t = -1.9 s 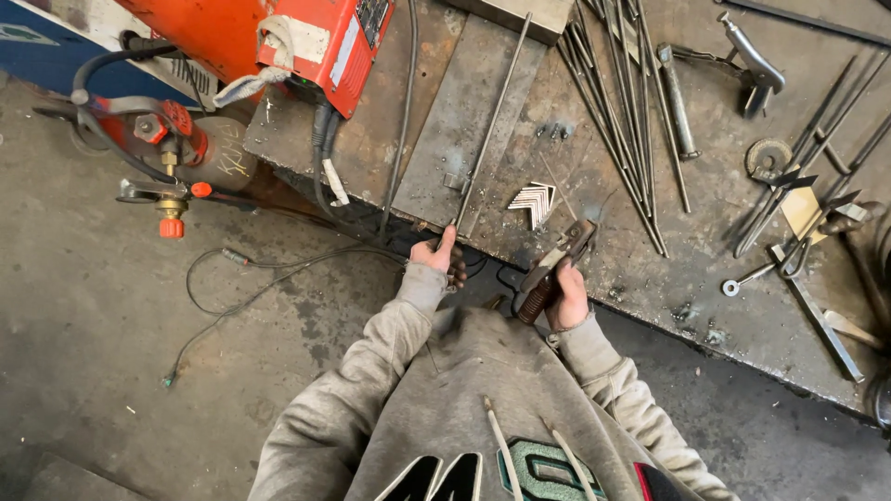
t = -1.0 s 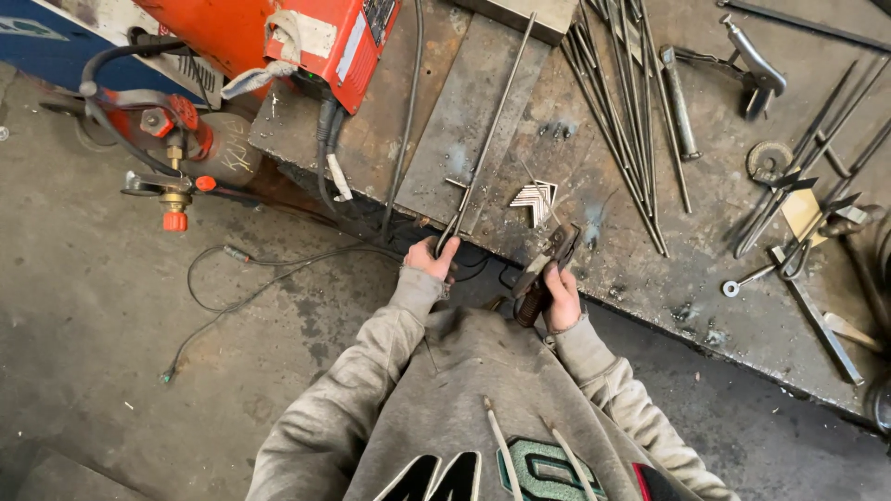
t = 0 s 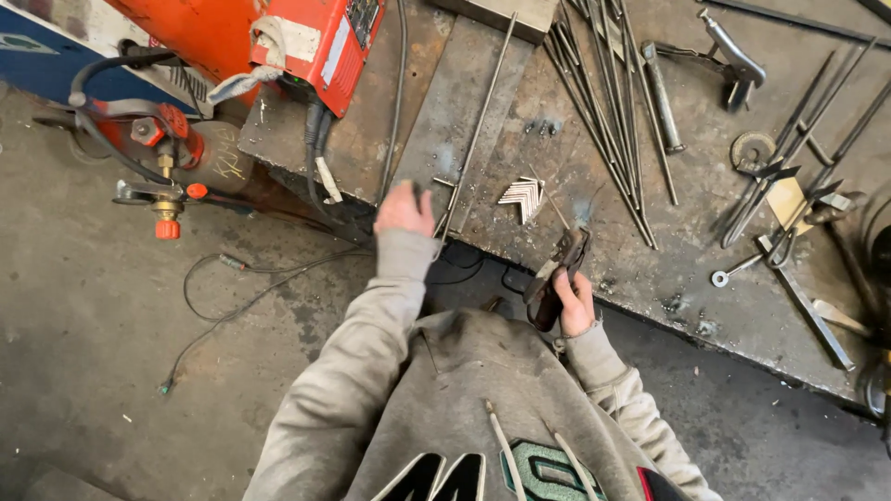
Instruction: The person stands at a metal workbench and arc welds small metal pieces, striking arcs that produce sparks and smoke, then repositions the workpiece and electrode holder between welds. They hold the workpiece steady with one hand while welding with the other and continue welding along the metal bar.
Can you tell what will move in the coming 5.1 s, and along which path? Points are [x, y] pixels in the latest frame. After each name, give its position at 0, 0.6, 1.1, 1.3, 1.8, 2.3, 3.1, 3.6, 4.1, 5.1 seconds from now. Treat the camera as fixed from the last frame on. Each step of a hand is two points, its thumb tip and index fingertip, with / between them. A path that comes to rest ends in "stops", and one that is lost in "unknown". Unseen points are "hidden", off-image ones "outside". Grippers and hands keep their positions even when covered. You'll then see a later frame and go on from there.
welding electrode holder with electrode: [557, 276] [578, 279] [584, 279] [584, 281] [577, 290] [564, 293] [565, 299] [573, 294] [585, 286] [583, 286]
small steel angle piece: [419, 191] [436, 166] [436, 166] [436, 166] [432, 155] [434, 150] [455, 155] stops
left hand: [429, 190]/[412, 187] [414, 195]/[396, 193] [398, 206]/[393, 197] [401, 175]/[406, 160] [423, 147]/[427, 133] [405, 144]/[421, 130] [409, 108]/[408, 93] [451, 259]/[425, 254] [426, 234]/[433, 238] [425, 213]/[392, 192]
right hand: [563, 273]/[549, 285] [582, 276]/[566, 285] [588, 274]/[567, 285] [589, 275]/[567, 285] [580, 287]/[561, 291] [569, 290]/[552, 294] [567, 296]/[550, 299] [579, 290]/[563, 297] [590, 284]/[571, 285] [590, 281]/[569, 285]

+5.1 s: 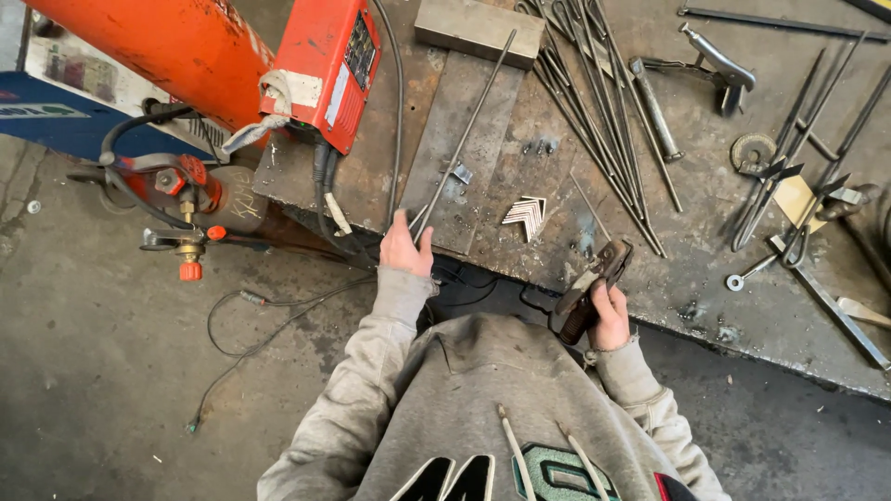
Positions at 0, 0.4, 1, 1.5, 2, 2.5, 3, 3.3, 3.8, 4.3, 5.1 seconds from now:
welding electrode holder with electrode: [593, 288] [591, 286] [593, 286] [592, 285] [585, 286] [550, 279] [542, 275] [528, 263] [513, 250] [511, 253] [501, 254]
long steel rod with looped end: [464, 141] [468, 128] [468, 117] [468, 122] [470, 123] [472, 122] stops
left hand: [431, 228]/[399, 211] [434, 211]/[425, 213] [438, 210]/[423, 217] [441, 215]/[426, 222] stops
right hand: [600, 282]/[579, 288] [599, 283]/[580, 291] [601, 281]/[579, 288] [600, 281]/[579, 286] [593, 281]/[574, 289] [552, 275]/[543, 280] [541, 271]/[534, 280] [523, 262]/[517, 271] [504, 248]/[500, 246] [503, 251]/[498, 250] [492, 254]/[492, 255]

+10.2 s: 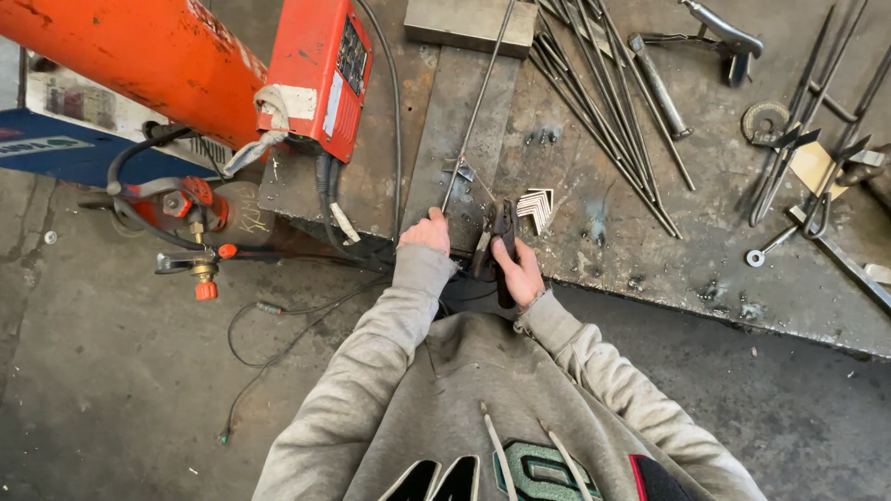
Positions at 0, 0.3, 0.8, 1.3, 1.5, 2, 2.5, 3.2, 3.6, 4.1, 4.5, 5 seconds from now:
welding electrode holder with electrode: [501, 246] [500, 248] [501, 241] [501, 232] [497, 229] [498, 231] [538, 234] [559, 248] [546, 252] [545, 253] [530, 250] [597, 261]
right hand: [497, 240]/[491, 244] [496, 243]/[490, 248] [496, 240]/[493, 243] [496, 239]/[510, 226] [487, 246]/[515, 231] [483, 247]/[515, 228] [536, 197]/[540, 217] [555, 245]/[556, 242] [544, 251]/[547, 251] [542, 252]/[544, 254] [528, 251]/[531, 244] [581, 274]/[616, 275]

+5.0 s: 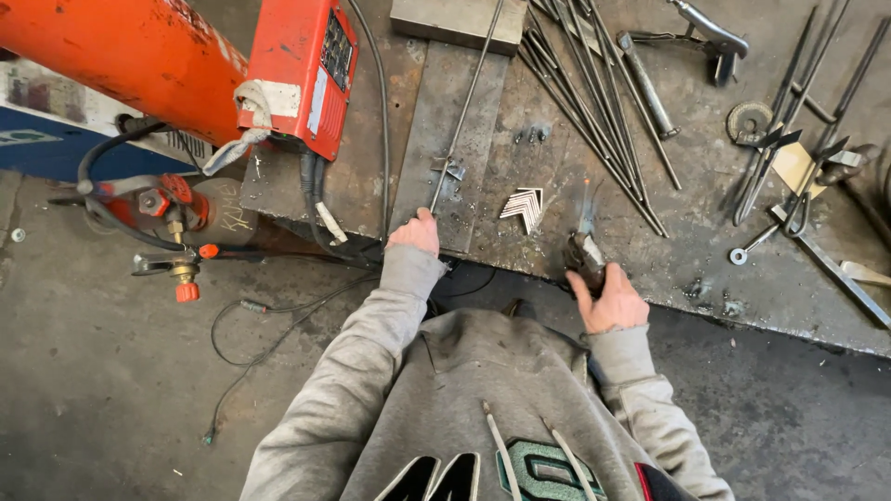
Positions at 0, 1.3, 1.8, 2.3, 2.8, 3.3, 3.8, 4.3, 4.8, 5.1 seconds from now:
welding electrode holder with electrode: [586, 264] [588, 234] [569, 206] [572, 205] [572, 214] [624, 236] [613, 259] [615, 261] [634, 264] [638, 267]
long steel rod with looped end: [462, 116] [459, 127] [461, 125] [461, 137] [459, 141] [459, 130] stops
left hand: [426, 223]/[420, 220] [424, 229]/[419, 225] [425, 227]/[419, 219] [428, 227]/[423, 227] [430, 227]/[422, 216] [433, 225]/[422, 231] [440, 226]/[421, 230] [439, 227]/[416, 228] [317, 187]/[312, 195] [276, 154]/[250, 154]
right hand: [570, 277]/[604, 278] [576, 246]/[611, 244] [559, 213]/[594, 208] [559, 219]/[591, 199] [559, 224]/[590, 209] [606, 242]/[626, 233] [601, 264]/[618, 258] [602, 266]/[618, 256] [622, 265]/[634, 262] [627, 268]/[636, 266]

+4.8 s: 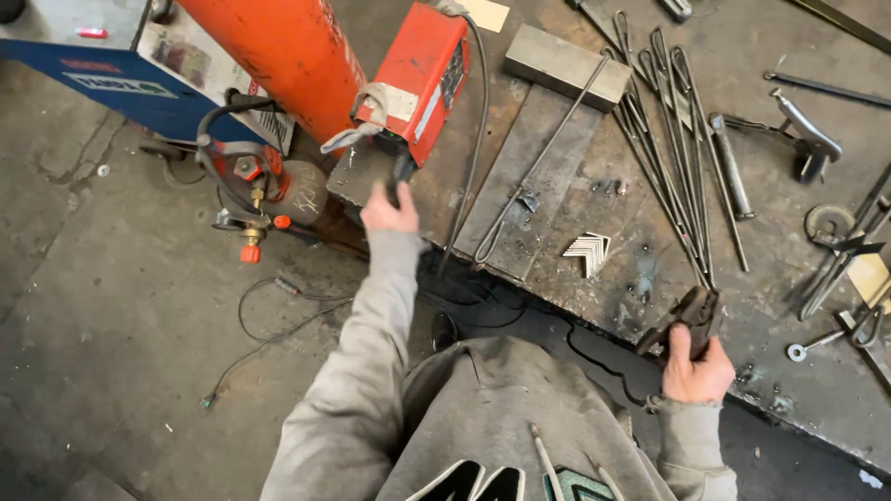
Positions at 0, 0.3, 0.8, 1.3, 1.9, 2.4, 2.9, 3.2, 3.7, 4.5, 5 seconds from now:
welding electrode holder with electrode: [689, 327] [694, 331] [692, 332] [681, 347] [659, 361] [648, 353] [640, 343] [637, 345] [631, 336] [573, 288] [563, 289]
long steel rod with looped end: [542, 159] [542, 159] [542, 159] [542, 159] [552, 150] [558, 157] [563, 156] [565, 153] [566, 153] [572, 156] [575, 158]
left hand: [404, 181]/[395, 188] [373, 143]/[349, 138] [373, 135]/[361, 133] [374, 137]/[362, 135] [507, 233]/[492, 230] [512, 235]/[496, 226] [517, 242]/[504, 226] [515, 240]/[508, 224] [516, 240]/[509, 228] [508, 249]/[515, 224] [511, 249]/[517, 229]
right hand: [678, 326]/[688, 326] [683, 329]/[690, 330] [682, 331]/[687, 328] [686, 340]/[671, 352] [655, 380]/[648, 366] [641, 371]/[632, 359] [629, 364]/[620, 357] [628, 365]/[618, 358] [625, 359]/[616, 352] [581, 288]/[558, 289] [575, 291]/[551, 285]

